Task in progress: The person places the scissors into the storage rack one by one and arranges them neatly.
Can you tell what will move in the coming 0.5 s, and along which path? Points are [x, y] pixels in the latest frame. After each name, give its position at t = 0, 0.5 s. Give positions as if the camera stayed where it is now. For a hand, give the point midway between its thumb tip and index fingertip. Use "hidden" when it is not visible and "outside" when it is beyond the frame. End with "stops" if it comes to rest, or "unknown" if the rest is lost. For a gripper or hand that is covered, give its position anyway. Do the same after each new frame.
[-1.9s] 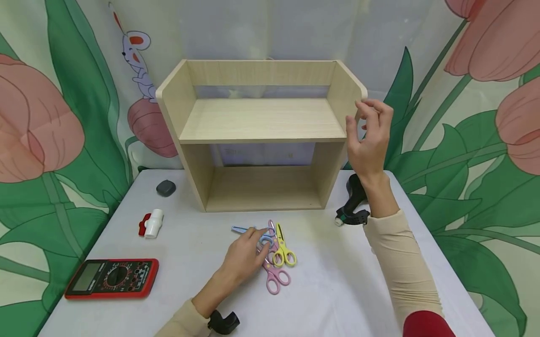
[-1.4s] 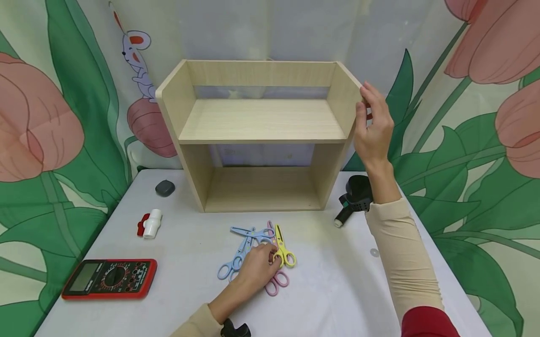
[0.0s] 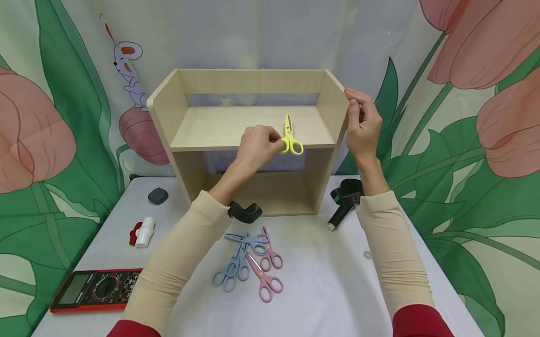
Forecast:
yellow scissors: [290, 139] [319, 133]
left hand: [285, 143] [313, 133]

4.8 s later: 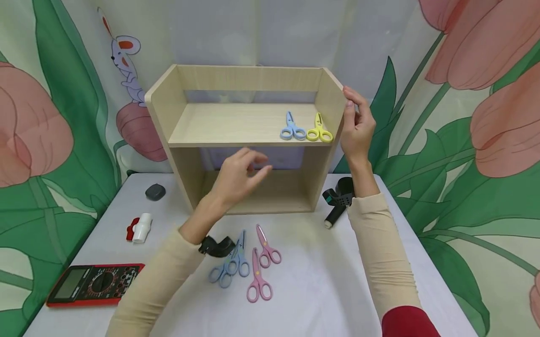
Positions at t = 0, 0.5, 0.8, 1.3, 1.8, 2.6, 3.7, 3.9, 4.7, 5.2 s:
blue scissors: [224, 269] [224, 269] [223, 268] [212, 186] [255, 131] [268, 129] stops
blue scissors: [240, 257] [240, 257] [240, 257] [240, 257] [240, 257] [240, 257] [241, 255] [240, 252] [234, 128] [242, 129]
left hand: [272, 164] [229, 273] [225, 276] [215, 201] [261, 139] unknown

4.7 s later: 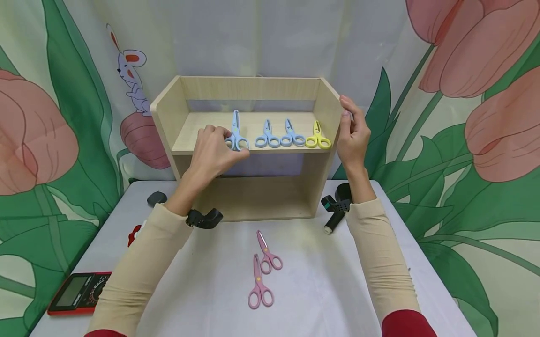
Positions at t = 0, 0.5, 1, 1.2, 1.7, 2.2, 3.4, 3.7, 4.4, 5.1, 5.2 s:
pink scissors: [259, 286] [259, 286] [259, 286] [259, 286] [259, 281] [256, 280] [209, 161] [208, 131] [216, 137] stops
left hand: [240, 145] [248, 142] [260, 187] [264, 239] [265, 292] [255, 293] [204, 174] [204, 137] [215, 140] [255, 198] [267, 225]

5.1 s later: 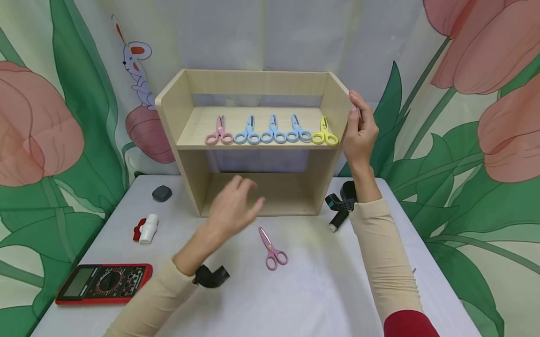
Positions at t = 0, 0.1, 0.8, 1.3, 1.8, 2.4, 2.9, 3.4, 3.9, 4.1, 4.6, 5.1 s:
pink scissors: [272, 250] [272, 250] [270, 257] [261, 257] [247, 251] [239, 257] [240, 261] [197, 216] [183, 149] [187, 144] [189, 139] [194, 135]
left hand: [259, 195] [271, 223] [276, 269] [263, 265] [247, 258] [231, 260] [228, 269] [185, 227] [169, 161] [175, 152] [176, 145] [180, 142]

